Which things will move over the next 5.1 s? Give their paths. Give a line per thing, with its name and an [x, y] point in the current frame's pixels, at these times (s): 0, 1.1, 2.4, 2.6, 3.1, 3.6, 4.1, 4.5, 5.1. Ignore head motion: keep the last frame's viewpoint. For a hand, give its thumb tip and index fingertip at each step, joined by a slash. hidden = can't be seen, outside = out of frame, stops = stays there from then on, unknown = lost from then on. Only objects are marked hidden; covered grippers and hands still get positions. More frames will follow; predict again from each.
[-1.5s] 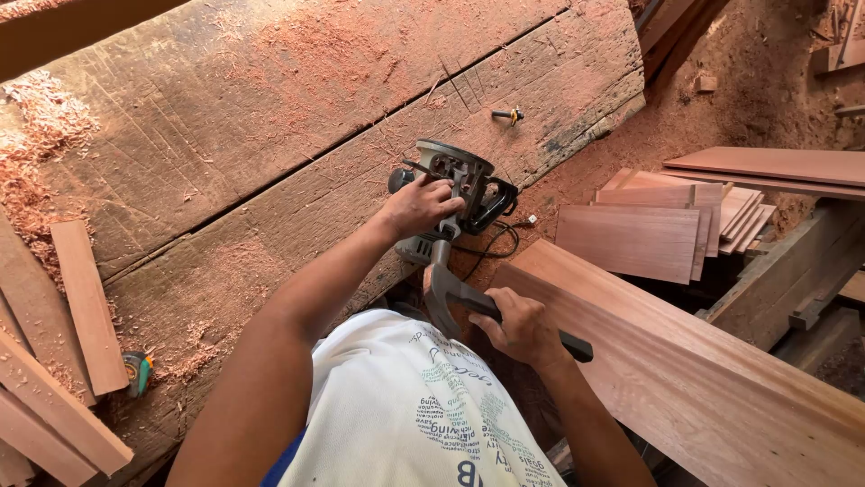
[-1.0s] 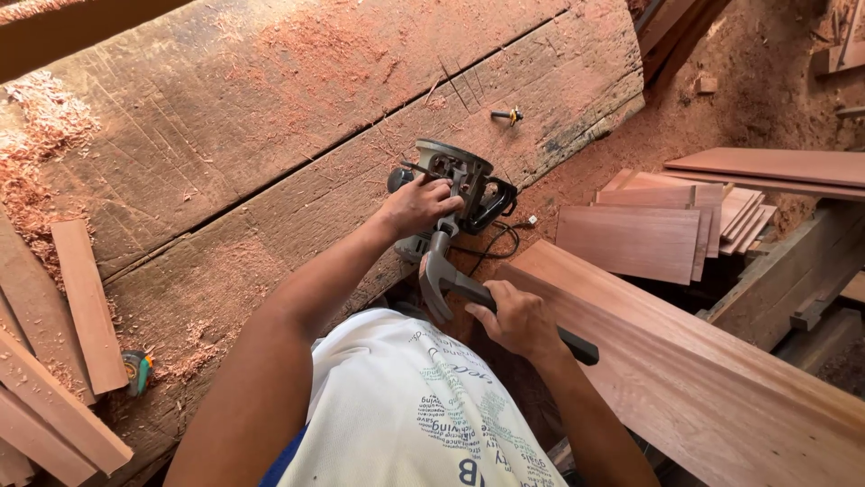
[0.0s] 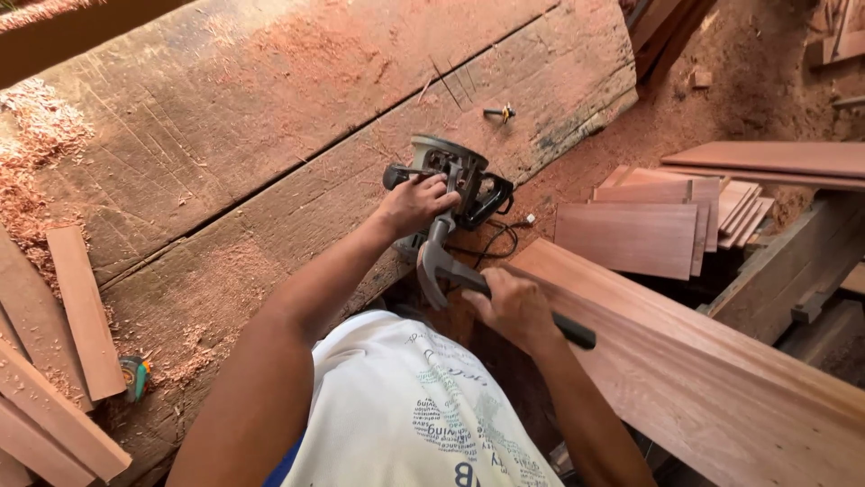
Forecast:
claw hammer with black handle: [492, 291] [486, 310] [486, 295] [473, 309] [484, 294] [482, 325] [482, 318] [485, 310] [492, 280]
right hand: [468, 295]/[486, 281] [461, 315]/[477, 298] [460, 299]/[483, 292] [450, 320]/[467, 299] [458, 296]/[483, 290] [457, 327]/[472, 311] [459, 318]/[474, 304] [462, 313]/[481, 295] [471, 281]/[487, 274]

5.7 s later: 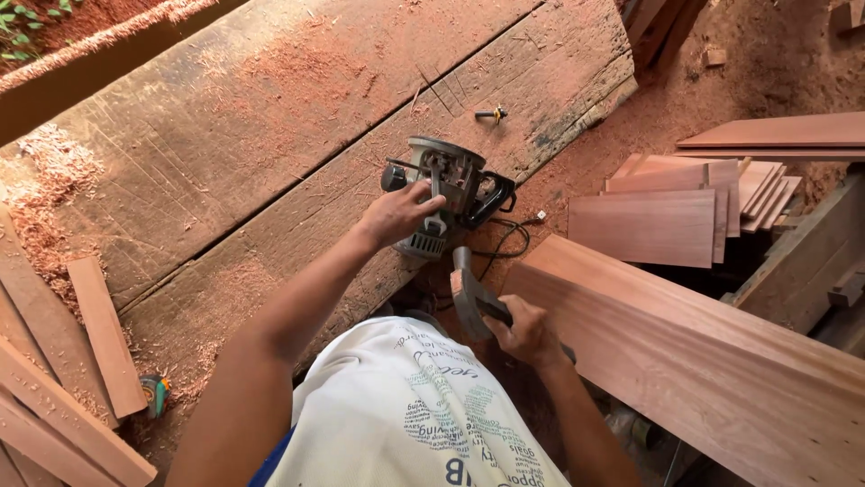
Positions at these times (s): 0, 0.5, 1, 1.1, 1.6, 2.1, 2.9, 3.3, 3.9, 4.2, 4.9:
claw hammer with black handle: [503, 314] [486, 340] [490, 351] [489, 350] [489, 350] [486, 349] [480, 301] [482, 313] [502, 286] [479, 338] [488, 344]
double open-ended steel wrench: [435, 200] [449, 192] [451, 198] [453, 197] [437, 196] [433, 198] [432, 202] [432, 200] [446, 194] [438, 193] [431, 192]
left hand: [418, 214]/[443, 198] [438, 190]/[449, 176] [437, 195]/[453, 180] [439, 195]/[455, 181] [427, 200]/[444, 182] [426, 199]/[442, 187] [425, 201]/[443, 190] [425, 198]/[443, 188] [422, 197]/[444, 186] [428, 206]/[449, 188] [418, 204]/[439, 197]
right hand: [485, 315]/[497, 306] [476, 343]/[482, 334] [474, 352]/[483, 343] [474, 351]/[482, 345] [475, 352]/[482, 346] [471, 350]/[481, 344] [456, 308]/[474, 291] [461, 322]/[476, 307] [479, 288]/[497, 281] [466, 344]/[478, 334] [475, 345]/[485, 339]

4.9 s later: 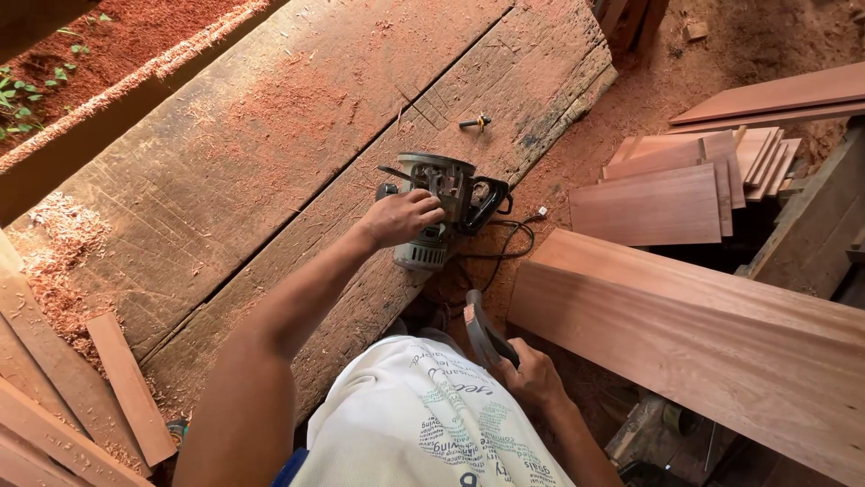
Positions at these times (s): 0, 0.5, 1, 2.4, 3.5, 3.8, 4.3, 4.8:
claw hammer with black handle: [508, 353] [498, 353] [494, 312] [512, 334] [541, 279] [499, 324] [521, 316] [509, 344]
dark flat wrench: [400, 174] [400, 174] [411, 181] [410, 192] [411, 191] [414, 191] stops
right hand: [496, 356]/[505, 348] [484, 358]/[495, 348] [470, 322]/[483, 301] [491, 345]/[503, 324] [508, 274]/[532, 269] [470, 337]/[493, 320] [493, 319]/[512, 305] [493, 346]/[508, 340]

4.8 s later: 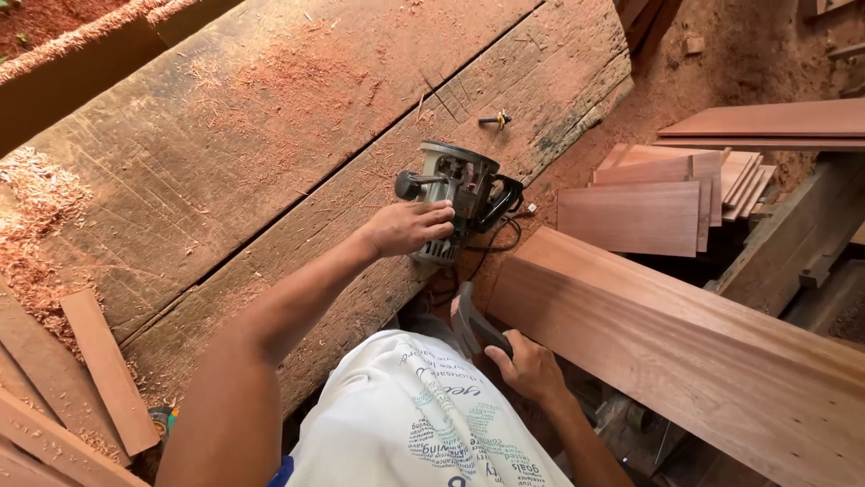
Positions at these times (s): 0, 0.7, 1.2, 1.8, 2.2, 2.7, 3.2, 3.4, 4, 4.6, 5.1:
claw hammer with black handle: [506, 346] [505, 332] [510, 324] [504, 314] [500, 311] [494, 334] [519, 283] [494, 329] [499, 345] [497, 346] [538, 301]
double open-ended steel wrench: [445, 208] [442, 204] [441, 207] [443, 205] [445, 207] [445, 203] [444, 203] [447, 204] [448, 208] [446, 219] [309, 247]
dark flat wrench: [428, 180] [418, 176] [424, 180] [426, 179] [427, 179] [427, 175] [424, 173] [427, 172] [432, 160] stops
left hand: [430, 232]/[448, 226] [427, 210]/[447, 203] [429, 215]/[450, 207] [436, 214]/[454, 207] [437, 212]/[456, 206] [438, 205]/[457, 201] [439, 204]/[456, 202] [439, 202]/[458, 193] [432, 221]/[458, 208] [424, 242]/[449, 229] [333, 251]/[340, 239]
right hand: [490, 348]/[504, 341] [492, 335]/[503, 328] [496, 326]/[509, 319] [487, 317]/[503, 308] [484, 316]/[500, 302] [467, 348]/[491, 327] [485, 290]/[510, 280] [466, 330]/[485, 312] [480, 352]/[495, 336] [482, 350]/[496, 337] [526, 287]/[525, 290]

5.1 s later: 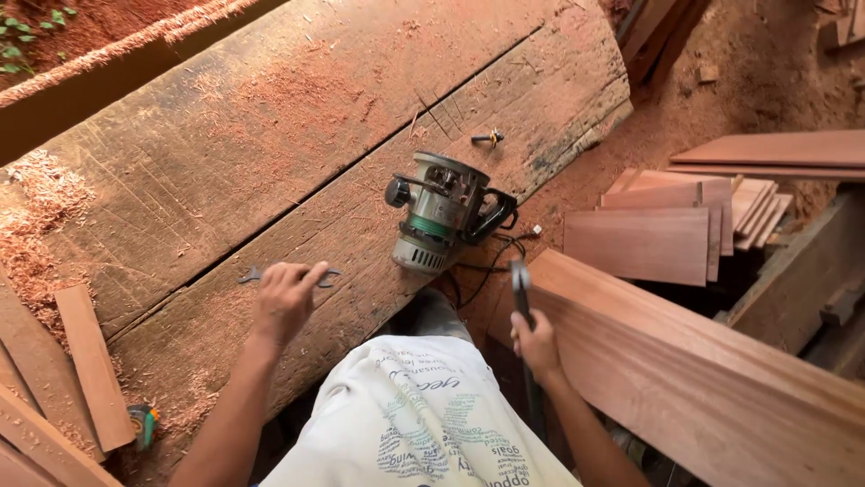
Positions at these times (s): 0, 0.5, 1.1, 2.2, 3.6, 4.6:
claw hammer with black handle: [527, 330] [533, 175] [537, 154] [544, 158] stops
gray and green electric router: [438, 212] [438, 212] [439, 209] [444, 206] [430, 220] [372, 243]
dark flat wrench: [423, 184] [423, 184] [404, 187] [413, 181] [395, 200] [315, 214]
dark stubby router bit: hidden hidden hidden [461, 165] [443, 139] [443, 139]
left hand: [316, 278]/[323, 266] [349, 256]/[334, 234] [445, 251]/[407, 216] [450, 255]/[416, 217] [438, 265]/[403, 235] [384, 295]/[330, 253]
right hand: [513, 316]/[514, 318] [537, 159]/[548, 146] [434, 161]/[436, 170] [454, 161]/[450, 159] [464, 162]/[462, 169] [439, 223]/[428, 218]

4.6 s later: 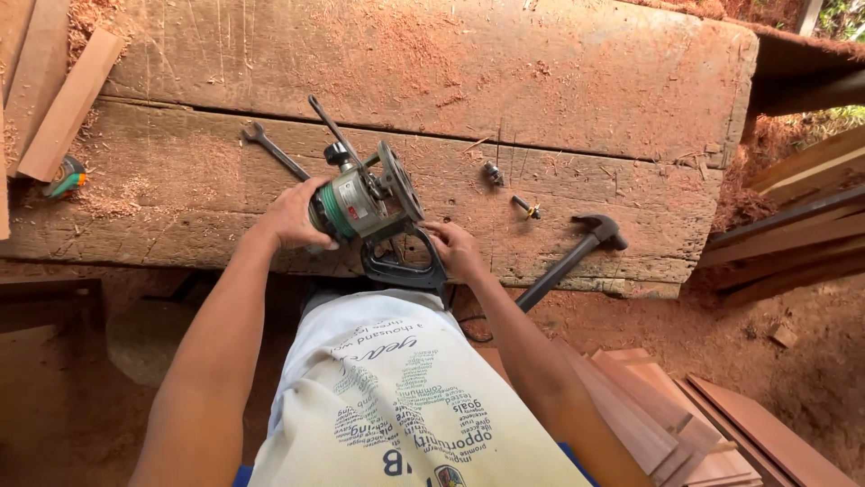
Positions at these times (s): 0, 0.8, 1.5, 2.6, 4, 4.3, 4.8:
gray and green electric router: [364, 202] [364, 205] [363, 223] [379, 257] stops
dark flat wrench: [338, 138] [342, 142] [344, 181] [365, 209] stops
dark stubby router bit: [493, 174] [493, 174] [497, 180] [482, 272] [459, 383] [490, 397] [496, 414]
left hand: [331, 247]/[323, 179] [334, 255]/[324, 182] [340, 261]/[308, 208] [478, 268]/[490, 262] [451, 381]/[471, 377] [481, 408]/[500, 397] [487, 451]/[513, 430]
right hand: [428, 235]/[425, 224] [472, 222]/[486, 214] [486, 189]/[489, 178] [503, 289]/[491, 268] [447, 405]/[469, 401] [481, 417]/[498, 409] [488, 418]/[510, 405]

